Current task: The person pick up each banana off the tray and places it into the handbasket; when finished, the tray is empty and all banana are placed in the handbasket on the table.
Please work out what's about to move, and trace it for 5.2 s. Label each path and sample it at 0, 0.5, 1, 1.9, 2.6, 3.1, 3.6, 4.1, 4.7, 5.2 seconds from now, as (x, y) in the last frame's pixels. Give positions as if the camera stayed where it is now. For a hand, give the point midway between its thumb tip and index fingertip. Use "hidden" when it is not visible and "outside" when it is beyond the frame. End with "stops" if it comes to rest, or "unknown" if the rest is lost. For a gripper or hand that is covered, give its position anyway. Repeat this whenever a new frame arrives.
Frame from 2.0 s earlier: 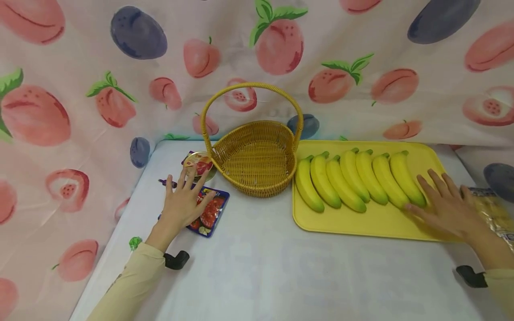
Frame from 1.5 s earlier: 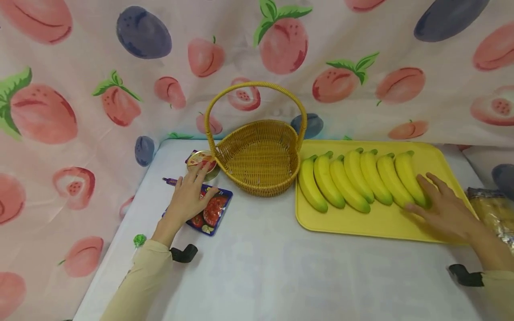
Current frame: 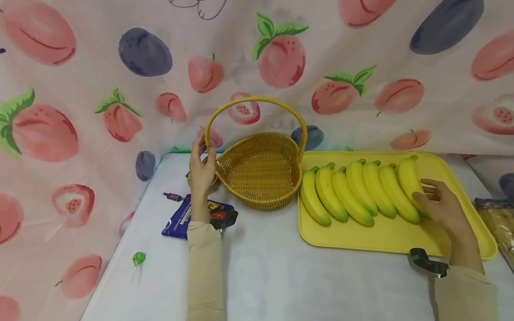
yellow banana: (410, 185) (400, 179) (375, 181) (302, 192) (262, 172) (246, 174) (238, 179) stops
right hand: (418, 185) (408, 180) (382, 186) (309, 199) (266, 172) (249, 181) (243, 186) (249, 177) (292, 178) (336, 181)

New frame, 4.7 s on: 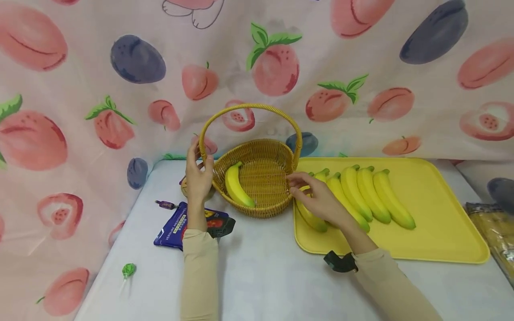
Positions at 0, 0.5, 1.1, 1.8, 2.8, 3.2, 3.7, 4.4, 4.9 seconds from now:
yellow banana: (390, 199) (390, 199) (390, 199) (390, 199) (387, 198) (374, 194) (338, 196) (288, 196) (261, 179)
right hand: (288, 185) (332, 187) (378, 184) (396, 190) (392, 193) (379, 190) (343, 194) (291, 194) (262, 172)

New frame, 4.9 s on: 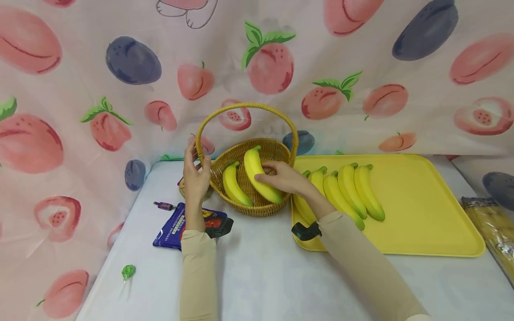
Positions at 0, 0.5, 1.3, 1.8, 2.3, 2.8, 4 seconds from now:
yellow banana: (258, 177) (246, 178) stops
right hand: (259, 171) (249, 175) (250, 177) (267, 171) (312, 178) (357, 175) (368, 181)

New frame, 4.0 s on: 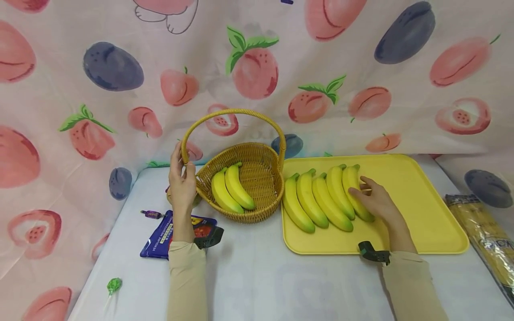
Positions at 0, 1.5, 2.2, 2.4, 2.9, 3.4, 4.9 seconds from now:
yellow banana: (353, 192) (299, 199) (275, 196) (267, 191) (253, 177) (246, 177) (249, 183)
right hand: (356, 182) (304, 198) (279, 191) (270, 184) (254, 169) (249, 175) (257, 175)

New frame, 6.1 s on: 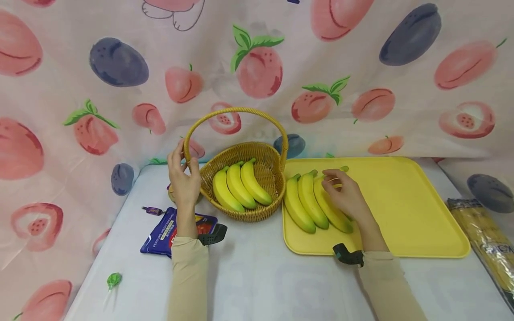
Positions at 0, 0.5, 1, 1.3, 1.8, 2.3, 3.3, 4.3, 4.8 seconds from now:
yellow banana: (337, 185) (338, 189) (337, 191) (335, 191) (324, 193) (300, 199) (246, 184) (221, 187) (216, 188)
right hand: (324, 177) (340, 179) (339, 183) (338, 181) (325, 182) (302, 193) (246, 177) (219, 179) (215, 175)

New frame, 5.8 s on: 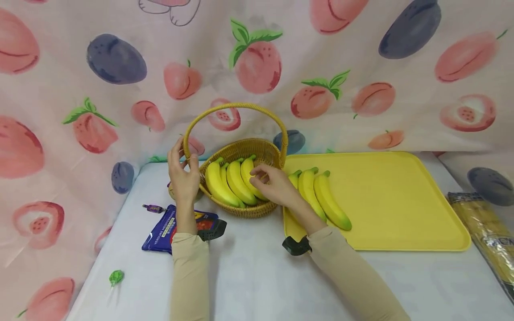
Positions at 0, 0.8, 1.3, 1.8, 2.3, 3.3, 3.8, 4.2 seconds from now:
yellow banana: (328, 201) (328, 201) (328, 201) (328, 201) (322, 199) (304, 198) (279, 201) (264, 191)
right hand: (252, 177) (300, 180) (326, 180) (327, 189) (326, 191) (310, 188) (290, 192) (271, 182)

